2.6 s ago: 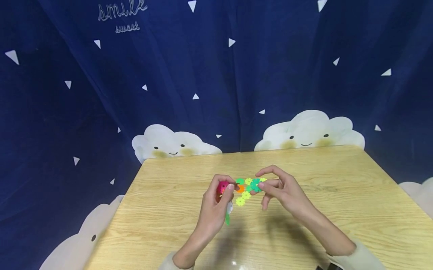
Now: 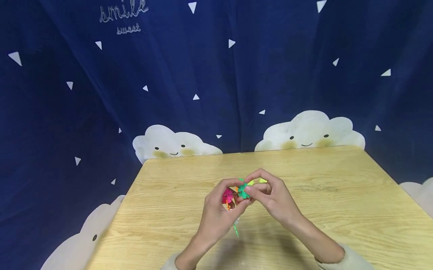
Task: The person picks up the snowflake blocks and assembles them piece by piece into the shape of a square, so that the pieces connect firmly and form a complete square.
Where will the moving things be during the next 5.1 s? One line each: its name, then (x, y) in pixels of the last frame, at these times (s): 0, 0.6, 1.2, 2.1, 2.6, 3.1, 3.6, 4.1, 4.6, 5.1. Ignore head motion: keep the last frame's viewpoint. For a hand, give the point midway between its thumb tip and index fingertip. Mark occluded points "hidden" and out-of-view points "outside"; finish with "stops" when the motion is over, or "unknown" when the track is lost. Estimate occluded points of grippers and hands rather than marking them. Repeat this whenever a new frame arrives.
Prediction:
multicolored snowflake block chain: (229, 200) (213, 199) (206, 198) (206, 197) (209, 198) (215, 198) (222, 198) (223, 198) stops
teal snowflake block: (244, 191) (226, 185) (219, 184) (220, 183) (223, 184) (229, 185) (237, 186) (238, 186) stops
yellow snowflake block: (262, 180) (262, 180) (262, 180) (270, 185) (274, 194) (259, 188) (254, 180) (253, 180) (253, 180) (249, 181)
left hand: (248, 192) (231, 185) (224, 185) (224, 184) (227, 184) (234, 186) (241, 186) (243, 186) stops
right hand: (247, 186) (259, 173) (266, 177) (268, 184) (274, 193) (260, 189) (255, 178) (255, 180) (256, 181) (256, 183)

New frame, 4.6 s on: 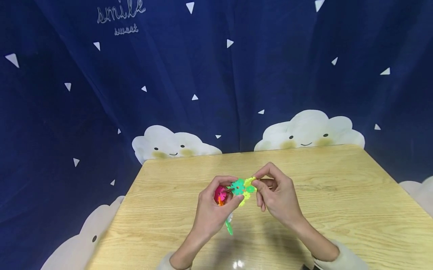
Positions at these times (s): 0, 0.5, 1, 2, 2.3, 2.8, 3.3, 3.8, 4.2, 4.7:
multicolored snowflake block chain: (223, 200) (223, 201) (225, 201) (235, 212) (235, 217) (228, 215) (223, 215) (222, 213) (223, 213) (224, 205)
teal snowflake block: (237, 187) (239, 189) (239, 189) (244, 196) (242, 200) (226, 195) (222, 194) stops
yellow snowflake block: (250, 181) (249, 183) (248, 183) (245, 184) (241, 186) (232, 186) stops
left hand: (242, 188) (244, 190) (245, 190) (242, 187) (243, 186) (238, 186) stops
right hand: (255, 181) (254, 184) (253, 184) (247, 183) (242, 185) (246, 173) (263, 177) (260, 184) (260, 189) (262, 193)

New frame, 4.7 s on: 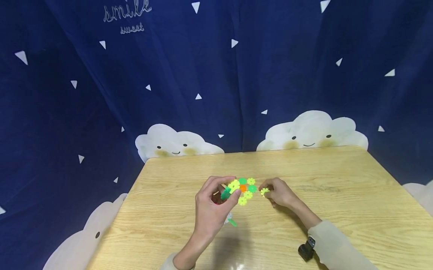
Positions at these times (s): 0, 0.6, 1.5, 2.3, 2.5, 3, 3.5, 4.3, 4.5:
multicolored snowflake block chain: (227, 204) (227, 204) (229, 203) (229, 204) (229, 204) (229, 204) (234, 218) (223, 216) (220, 216)
teal snowflake block: (225, 194) (226, 194) (229, 197) (229, 199) (230, 199) (229, 198) (238, 204) (221, 199) (218, 200)
yellow snowflake block: (265, 192) (267, 185) (246, 180) (243, 182) (242, 182) (240, 182) (238, 183) (222, 178) (220, 179)
left hand: (240, 185) (240, 187) (243, 190) (244, 191) (244, 191) (244, 189) (240, 186) (227, 177) (225, 177)
right hand: (264, 192) (267, 184) (250, 177) (248, 180) (247, 182) (244, 182) (238, 180) (248, 170) (252, 174)

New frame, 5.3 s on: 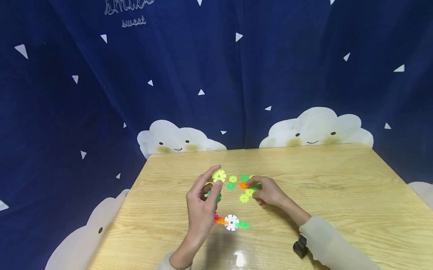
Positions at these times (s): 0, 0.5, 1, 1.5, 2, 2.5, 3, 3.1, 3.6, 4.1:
multicolored snowflake block chain: (218, 214) (219, 214) (220, 214) (221, 215) (222, 215) (224, 214) (229, 215) (229, 215) (230, 216) (234, 219)
teal snowflake block: (216, 197) (218, 196) (219, 197) (220, 198) (221, 197) (225, 197) (230, 198) (230, 198) (231, 198) (234, 201)
yellow snowflake block: (219, 176) (221, 176) (222, 176) (224, 177) (224, 176) (227, 175) (231, 175) (232, 176) (233, 176) (235, 180)
yellow snowflake block: (250, 193) (250, 193) (255, 195) (258, 194) (256, 181) (254, 174) (252, 174) (251, 177) (247, 178) (249, 182)
left hand: (223, 174) (225, 174) (226, 174) (228, 175) (228, 174) (229, 172) (234, 173) (234, 173) (233, 172) (237, 175)
right hand: (252, 190) (251, 193) (254, 196) (257, 198) (255, 181) (253, 174) (251, 175) (250, 176) (249, 183) (250, 185)

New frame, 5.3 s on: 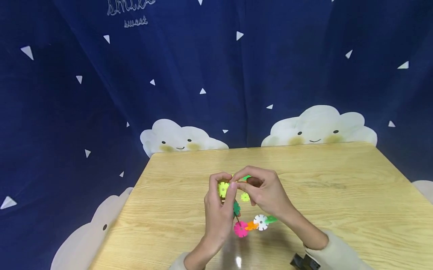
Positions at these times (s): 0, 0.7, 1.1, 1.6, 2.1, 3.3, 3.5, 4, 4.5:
multicolored snowflake block chain: (239, 221) (225, 220) (217, 217) (216, 218) (216, 217) (218, 219) (219, 219) (222, 216) (225, 217)
teal snowflake block: (236, 208) (223, 206) (214, 204) (213, 203) (214, 203) (217, 206) (217, 205) (220, 202) (223, 203)
yellow snowflake block: (224, 189) (210, 185) (202, 183) (203, 183) (204, 183) (207, 183) (208, 183) (210, 180) (213, 179)
yellow snowflake block: (232, 184) (222, 181) (214, 179) (215, 180) (217, 180) (220, 182) (221, 181) (222, 178) (226, 179)
light green snowflake block: (259, 185) (259, 185) (259, 185) (259, 185) (259, 185) (259, 184) (257, 181) (249, 174) (242, 176)
left hand: (236, 180) (221, 179) (213, 178) (213, 179) (214, 179) (218, 181) (219, 181) (220, 177) (223, 177)
right hand: (235, 184) (252, 167) (263, 164) (264, 180) (261, 184) (261, 183) (260, 180) (252, 173) (245, 175)

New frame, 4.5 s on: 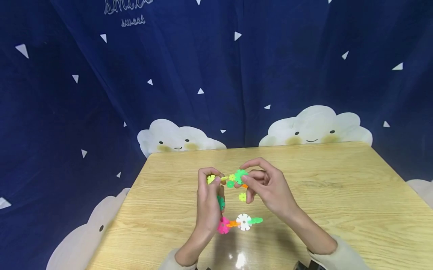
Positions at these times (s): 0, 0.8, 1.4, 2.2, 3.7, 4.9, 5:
multicolored snowflake block chain: (223, 217) (228, 220) (231, 221) (233, 218) (212, 202) (198, 196) (199, 196)
teal snowflake block: (221, 202) (228, 207) (230, 208) (233, 208) (204, 196) (189, 192) (190, 192)
yellow snowflake block: (211, 179) (219, 185) (221, 185) (221, 190) (185, 184) (169, 182) (169, 183)
light green snowflake block: (241, 176) (239, 181) (239, 181) (237, 178) (196, 168) (178, 165) (179, 166)
yellow snowflake block: (243, 197) (243, 197) (243, 197) (243, 197) (243, 197) (250, 200) (252, 200)
left hand: (221, 177) (231, 181) (232, 181) (236, 180) (198, 166) (177, 165) (179, 165)
right hand: (243, 175) (240, 180) (240, 180) (238, 179) (251, 181) (248, 198) (250, 198)

